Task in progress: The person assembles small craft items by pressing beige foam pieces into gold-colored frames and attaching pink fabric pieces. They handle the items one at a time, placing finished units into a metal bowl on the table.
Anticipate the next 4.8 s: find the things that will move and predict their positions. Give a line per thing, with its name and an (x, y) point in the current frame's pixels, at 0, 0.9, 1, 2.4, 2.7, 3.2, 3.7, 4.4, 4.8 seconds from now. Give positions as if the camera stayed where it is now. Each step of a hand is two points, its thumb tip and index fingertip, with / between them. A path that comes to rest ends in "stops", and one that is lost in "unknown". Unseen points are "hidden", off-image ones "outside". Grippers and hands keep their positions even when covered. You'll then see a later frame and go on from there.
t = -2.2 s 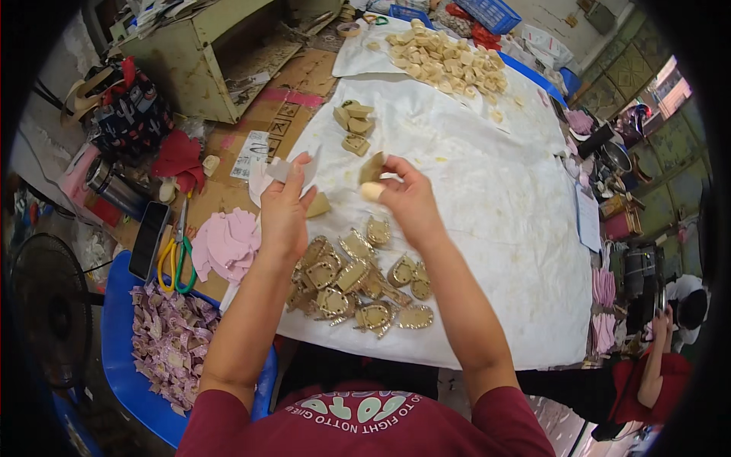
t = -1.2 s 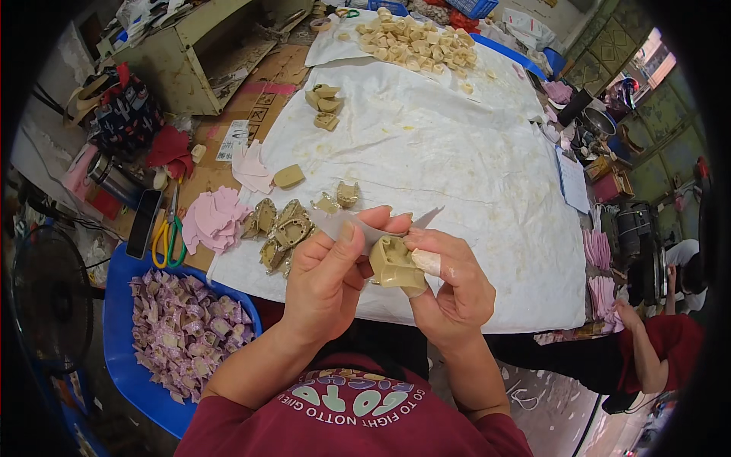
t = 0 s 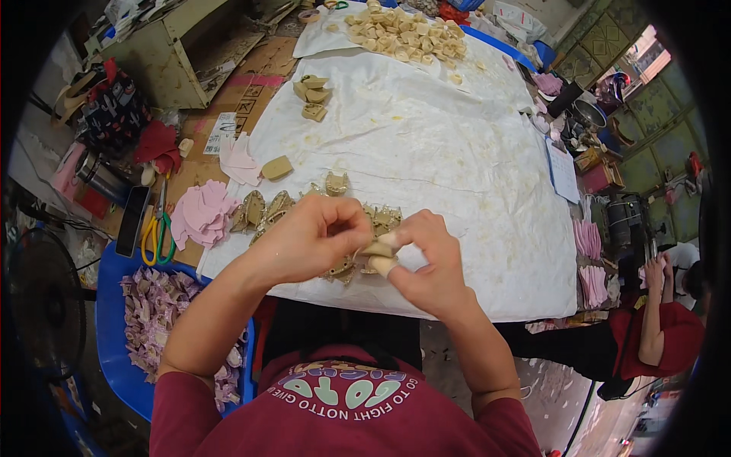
beige heel-shaped block: (376, 249) (366, 237) (357, 234) (371, 252) (363, 237) (372, 227) (360, 245) (352, 233) (368, 241)
gold fabric strip with pale backing: (363, 254) (385, 244) (389, 235) (372, 276) (364, 258) (371, 222) (365, 248) (359, 229) (366, 227)
left hand: (367, 241)/(369, 242) (357, 254)/(352, 232) (350, 251)/(343, 227) (372, 244)/(368, 228) (365, 240)/(359, 228) (353, 213)/(382, 207) (343, 217)/(346, 177) (340, 201)/(348, 175) (354, 227)/(352, 174)
right hand: (387, 259)/(394, 245) (387, 264)/(405, 219) (389, 265)/(413, 208) (390, 252)/(383, 234) (384, 238)/(380, 228) (390, 236)/(391, 227) (374, 237)/(361, 203) (344, 260)/(350, 193) (361, 270)/(365, 201)

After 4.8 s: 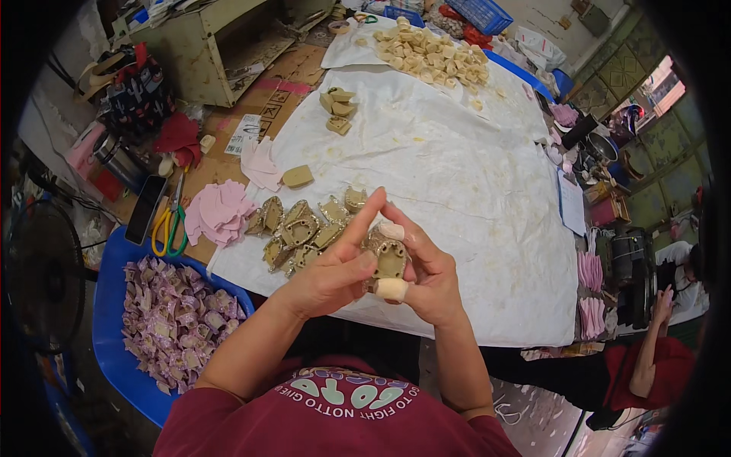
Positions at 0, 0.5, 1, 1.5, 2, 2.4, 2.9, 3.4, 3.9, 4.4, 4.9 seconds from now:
beige heel-shaped block: (388, 260) (402, 250) (412, 284) (424, 279) (426, 256) (424, 234) (417, 224) hidden hidden hidden hidden
gold fabric strip with pale backing: (388, 247) (402, 249) (418, 294) (428, 283) (433, 263) (426, 223) (415, 218) hidden hidden hidden hidden
gold fabric strip with pale backing: hidden hidden hidden hidden hidden hidden hidden hidden hidden (378, 233) (268, 157)
left hand: (380, 247)/(378, 195) (400, 283)/(382, 197) (387, 286)/(410, 258) (403, 289)/(402, 265) (420, 273)/(398, 248) (426, 251)/(391, 233) (401, 233)/(391, 195) (391, 251)/(405, 258) (405, 263)/(398, 249) (375, 232)/(383, 239) (253, 157)/(260, 150)
right hand: (379, 287)/(388, 222) (410, 269)/(404, 216) (431, 272)/(425, 268) (443, 264)/(438, 250) (458, 231)/(437, 222) (444, 223)/(431, 204) (433, 235)/(420, 218) (409, 274)/(385, 269) (452, 276)/(460, 268) (407, 264)/(397, 247) (298, 197)/(290, 176)

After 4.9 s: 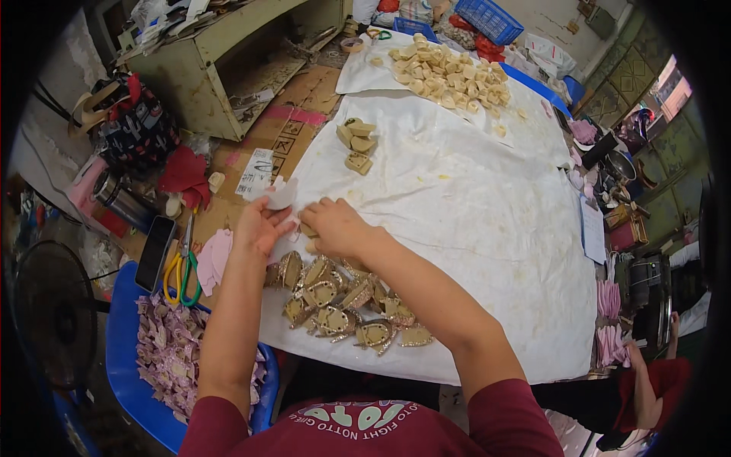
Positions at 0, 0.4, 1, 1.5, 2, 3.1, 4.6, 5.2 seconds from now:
beige heel-shaped block: (308, 226) (401, 197) (416, 342) (441, 372) (449, 357) (452, 390) (479, 391) (473, 368)
gold fabric strip with pale backing: (281, 195) (279, 187) (414, 276) (426, 333) (434, 329) (425, 376) (489, 381) (461, 350)
left hand: (265, 196)/(272, 188) (259, 190)/(263, 178) (398, 267)/(410, 255) (410, 331)/(434, 312) (410, 334)/(420, 313) (434, 367)/(447, 353) (450, 392)/(462, 397) (450, 361)/(463, 364)
right hand: (315, 242)/(305, 218) (411, 194)/(411, 176) (419, 340)/(425, 313) (445, 367)/(459, 361) (452, 360)/(464, 352) (443, 376)/(453, 366) (494, 389)/(493, 368) (462, 372)/(479, 351)

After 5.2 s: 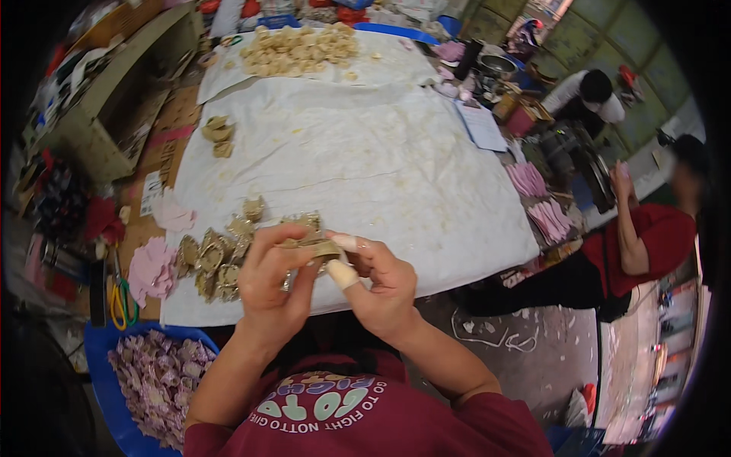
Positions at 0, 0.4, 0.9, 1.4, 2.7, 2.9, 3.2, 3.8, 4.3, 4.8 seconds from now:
beige heel-shaped block: (320, 249) (310, 247) (315, 237) (434, 204) (651, 361) (656, 339) (654, 302) (647, 278) (643, 282) (653, 301)
gold fabric strip with pale backing: (314, 243) (307, 242) (319, 256) (435, 221) (652, 359) (654, 335) (654, 303) (647, 275) (644, 283) (654, 301)
left hand: (311, 259)/(310, 250) (298, 254)/(301, 246) (312, 239)/(304, 226) (427, 204)/(428, 192) (657, 357)/(655, 353) (661, 333)/(659, 330) (656, 293)/(653, 287) (650, 273)/(641, 266) (645, 272)/(635, 267) (660, 302)/(649, 291)
right hand: (337, 270)/(337, 240) (346, 263)/(320, 236) (336, 243)/(320, 225) (446, 208)/(450, 193) (653, 365)/(650, 360) (657, 340)/(655, 336) (654, 306)/(654, 295) (649, 284)/(646, 271) (644, 288)/(641, 274) (654, 304)/(651, 296)

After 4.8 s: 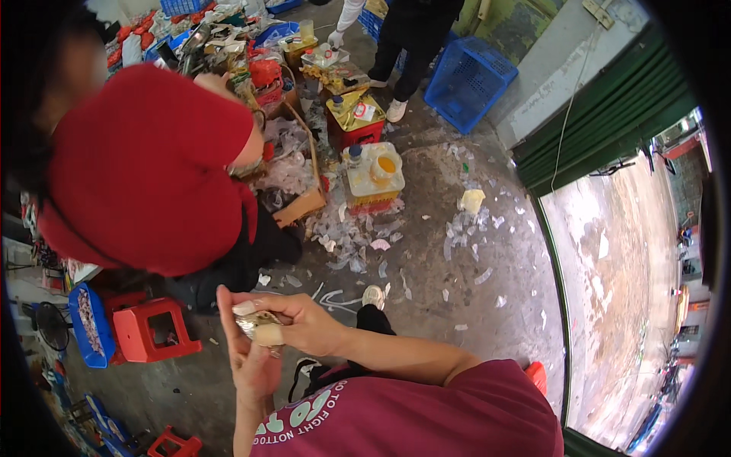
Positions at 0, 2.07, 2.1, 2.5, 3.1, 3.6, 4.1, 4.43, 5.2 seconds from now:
beige heel-shaped block: (258, 326) (75, 305) (75, 302) (67, 277) (67, 260) hidden hidden hidden hidden
gold fabric strip with pale backing: (248, 326) (73, 300) (73, 297) (66, 275) (67, 262) hidden hidden hidden hidden
metal bowl: (188, 40) (188, 40) (188, 40) (188, 40) (188, 40) (188, 40) (199, 35) (195, 37) (92, 192)
left hand: (261, 346)/(220, 291) (78, 301)/(75, 305) (78, 300)/(74, 304) (67, 284)/(59, 276) (63, 253)/(65, 252) (91, 245)/(91, 243) (87, 247)/(85, 245) (82, 249)/(80, 247) (73, 270)/(69, 272)
right hand: (259, 336)/(238, 307) (75, 296)/(72, 293) (75, 295)/(72, 293) (68, 273)/(74, 282) (68, 256)/(70, 265) (122, 163)/(123, 163) (208, 43)/(218, 42) (209, 37)/(211, 41) (103, 190)/(110, 183)

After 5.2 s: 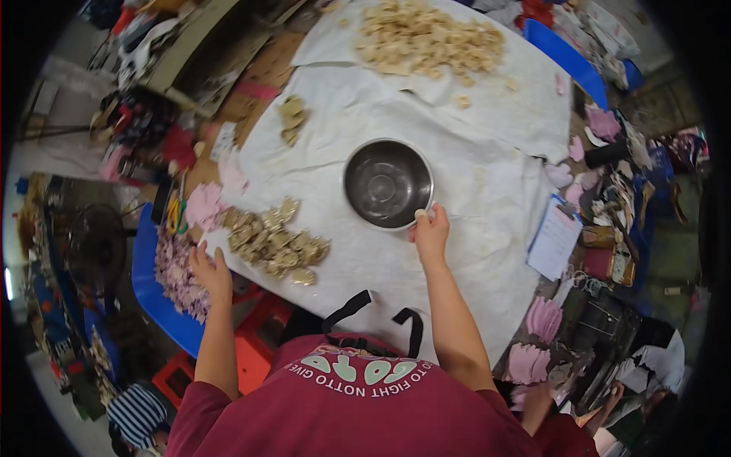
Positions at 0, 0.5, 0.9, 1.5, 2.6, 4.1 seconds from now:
bunch of gold-wrapped blocks: (274, 242) (274, 240) (280, 220) (338, 200) (367, 173) (386, 184)
left hand: (218, 251)/(203, 242) (250, 235)/(232, 220) (277, 227)/(267, 207) (338, 188)/(331, 170) (277, 208)/(281, 185) (273, 261)/(271, 220)
right hand: (419, 212)/(429, 202) (307, 257)/(334, 239) (292, 236)/(308, 223) (371, 199)/(371, 188) (330, 218)/(338, 192) (422, 203)/(439, 198)

